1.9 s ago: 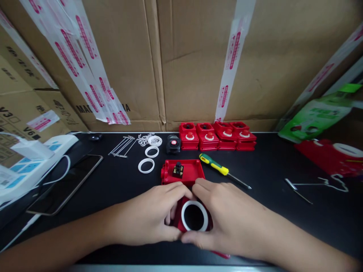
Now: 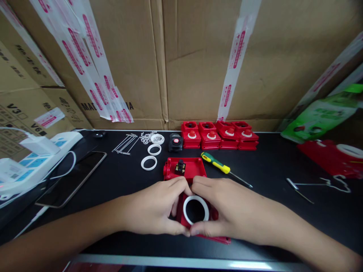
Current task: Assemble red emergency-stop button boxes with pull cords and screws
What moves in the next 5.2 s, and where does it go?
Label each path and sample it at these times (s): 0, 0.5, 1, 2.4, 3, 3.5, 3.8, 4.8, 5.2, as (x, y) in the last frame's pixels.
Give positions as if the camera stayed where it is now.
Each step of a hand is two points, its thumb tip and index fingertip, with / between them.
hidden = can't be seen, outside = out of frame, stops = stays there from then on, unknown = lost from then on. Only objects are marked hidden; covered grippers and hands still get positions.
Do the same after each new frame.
right hand: (191, 237)/(190, 207) (197, 239)/(196, 214) (196, 241)/(200, 209) (206, 237)/(205, 212) (218, 219)/(212, 214) (205, 230)/(204, 212) (209, 227)/(205, 214) (213, 211)/(203, 212) (216, 215)/(205, 213)

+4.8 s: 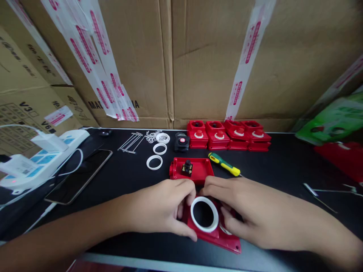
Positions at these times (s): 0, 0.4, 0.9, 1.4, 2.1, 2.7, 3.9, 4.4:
white plastic ring: (204, 215) (204, 215) (203, 214) (204, 214) (206, 211) (207, 209) (159, 148) (159, 148)
left hand: (202, 249)/(189, 208) (196, 250)/(190, 205) (195, 249)/(195, 200) (198, 250)/(196, 202) (203, 240)/(198, 200) (199, 226)/(199, 222) (160, 149)/(158, 151) (161, 150)/(159, 150)
right hand: (223, 216)/(213, 217) (226, 221)/(215, 219) (224, 225)/(213, 216) (216, 242)/(210, 216) (207, 241)/(206, 203) (211, 245)/(204, 198) (225, 186)/(213, 175) (222, 183)/(213, 183)

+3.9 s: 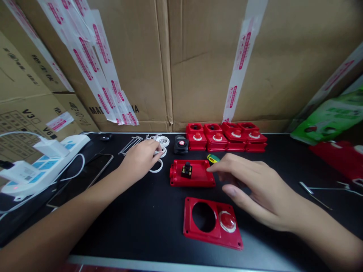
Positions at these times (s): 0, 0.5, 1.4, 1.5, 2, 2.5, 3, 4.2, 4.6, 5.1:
red box cover with round hole: (212, 222) (212, 222) (212, 222) (212, 222) (212, 222) (212, 222) (214, 222) (192, 167) (194, 167) (197, 171)
red box base with switch: (192, 173) (192, 173) (192, 173) (192, 173) (192, 173) (192, 173) (192, 173) (192, 173) (192, 173) (199, 184)
left hand: (160, 152)/(159, 154) (161, 153)/(160, 153) (163, 154)/(160, 152) (163, 155)/(160, 151) (157, 151)/(166, 149) (173, 165)/(178, 174) (195, 236)/(199, 223) (183, 178)/(188, 155) (177, 180)/(191, 160) (179, 180)/(192, 162)
right hand: (223, 186)/(212, 176) (220, 183)/(212, 183) (217, 185)/(217, 190) (216, 184)/(215, 188) (231, 162)/(220, 162) (229, 164)/(232, 165) (227, 170)/(227, 165) (226, 170)/(228, 166) (221, 178)/(207, 156) (204, 191)/(200, 160)

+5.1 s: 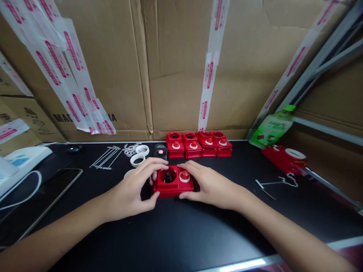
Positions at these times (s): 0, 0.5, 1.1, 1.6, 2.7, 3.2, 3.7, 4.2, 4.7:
red box cover with round hole: (174, 179) (199, 155) (249, 136) (239, 141) (239, 142) (237, 141) stops
red box base with switch: (174, 192) (195, 169) (246, 145) (238, 150) stops
left hand: (156, 190)/(169, 170) (147, 178)/(157, 155) (154, 191)/(168, 182) (156, 195)/(167, 192) (157, 196)/(166, 197) (158, 196)/(166, 197) (158, 198)/(164, 200) stops
right hand: (180, 198)/(177, 168) (202, 178)/(197, 149) (242, 141)/(252, 147) (237, 151)/(241, 148) (237, 154)/(244, 151) (238, 154)/(240, 150) (242, 142)/(245, 136) (212, 141)/(209, 139) (208, 141)/(208, 140)

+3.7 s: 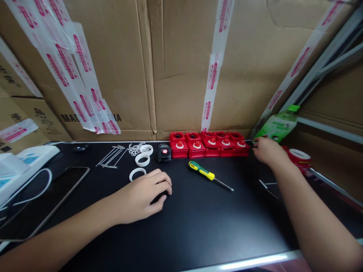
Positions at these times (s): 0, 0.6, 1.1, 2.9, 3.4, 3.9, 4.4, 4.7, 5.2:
assembled red button box with white ring: (296, 159) (296, 159) (296, 159) hidden (210, 156) (172, 193) (174, 193) (173, 191) (174, 188)
metal T-pin on white pull cord: (271, 184) (271, 184) (271, 184) (271, 184) (244, 181) (244, 184) (241, 187) (240, 191) (233, 175)
left hand: (163, 196)/(169, 198) (163, 195)/(169, 199) (163, 195)/(169, 199) (163, 197)/(169, 199) (163, 189)/(168, 160) (168, 210)/(176, 174) (165, 204)/(176, 176) (163, 201)/(175, 173) (161, 200)/(173, 169)
right hand: (245, 142)/(249, 137) (215, 141)/(212, 139) (212, 141)/(211, 140) unknown

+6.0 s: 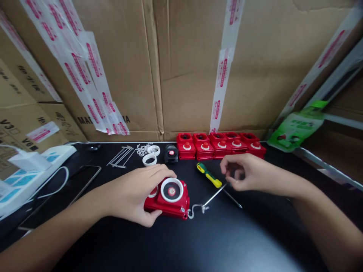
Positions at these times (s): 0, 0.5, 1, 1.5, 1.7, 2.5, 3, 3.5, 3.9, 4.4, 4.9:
assembled red button box with white ring: (166, 197) (137, 198) (111, 198) stops
metal T-pin on white pull cord: (216, 194) (195, 197) (190, 196) (184, 195) (180, 202) (180, 194) (181, 197) (180, 197) (178, 198) (179, 199) (182, 203)
right hand: (229, 182)/(225, 177) (209, 188)/(204, 184) (206, 190)/(199, 194) (194, 195)/(191, 194) (196, 197)/(189, 203) (194, 195)/(190, 197) (193, 200)/(188, 201) (192, 200)/(187, 200) (187, 199)/(185, 200) (184, 200)/(183, 198) (187, 194)/(188, 198)

